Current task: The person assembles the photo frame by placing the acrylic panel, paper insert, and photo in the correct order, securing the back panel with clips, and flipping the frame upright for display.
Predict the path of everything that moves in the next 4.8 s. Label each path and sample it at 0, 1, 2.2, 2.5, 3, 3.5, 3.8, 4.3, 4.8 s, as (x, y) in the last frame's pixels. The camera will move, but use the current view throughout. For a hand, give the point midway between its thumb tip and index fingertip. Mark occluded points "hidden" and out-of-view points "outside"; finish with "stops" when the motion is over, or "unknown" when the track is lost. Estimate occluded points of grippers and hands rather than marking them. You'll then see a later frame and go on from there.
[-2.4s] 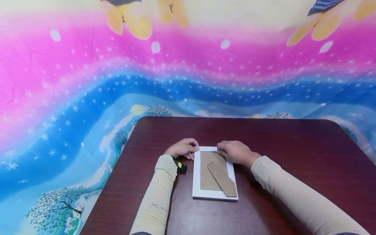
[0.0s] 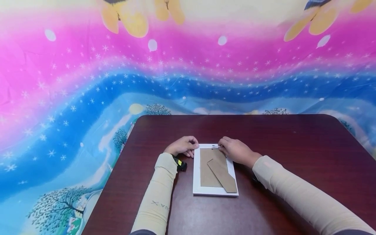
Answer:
yellow-handled metal pry tool: (217, 148) (224, 148) (230, 153) (230, 154) (232, 156) (234, 160) (237, 166) (239, 175) (240, 176)
right hand: (221, 148) (227, 149) (231, 155) (231, 156) (234, 158) (235, 160) stops

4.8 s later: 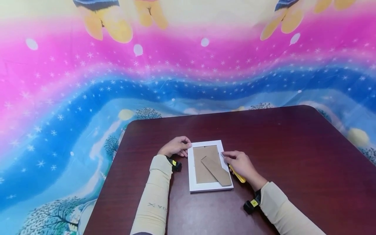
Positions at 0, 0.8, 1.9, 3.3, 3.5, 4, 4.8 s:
yellow-handled metal pry tool: (231, 169) (231, 168) (230, 170) (223, 160) stops

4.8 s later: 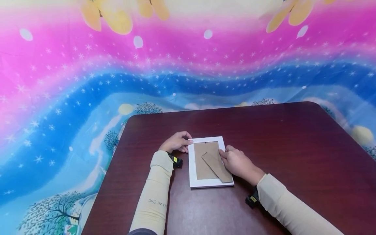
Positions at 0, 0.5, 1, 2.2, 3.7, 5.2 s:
yellow-handled metal pry tool: (223, 155) (223, 153) (224, 152) (224, 151) (225, 153) (218, 167)
right hand: (222, 154) (222, 152) (223, 152) (225, 149) (225, 153) (222, 169)

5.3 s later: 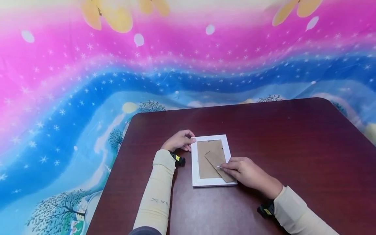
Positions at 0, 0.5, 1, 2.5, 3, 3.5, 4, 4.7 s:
yellow-handled metal pry tool: (221, 167) (220, 171) (220, 172) (221, 178) stops
right hand: (224, 169) (225, 173) (225, 174) (226, 179) stops

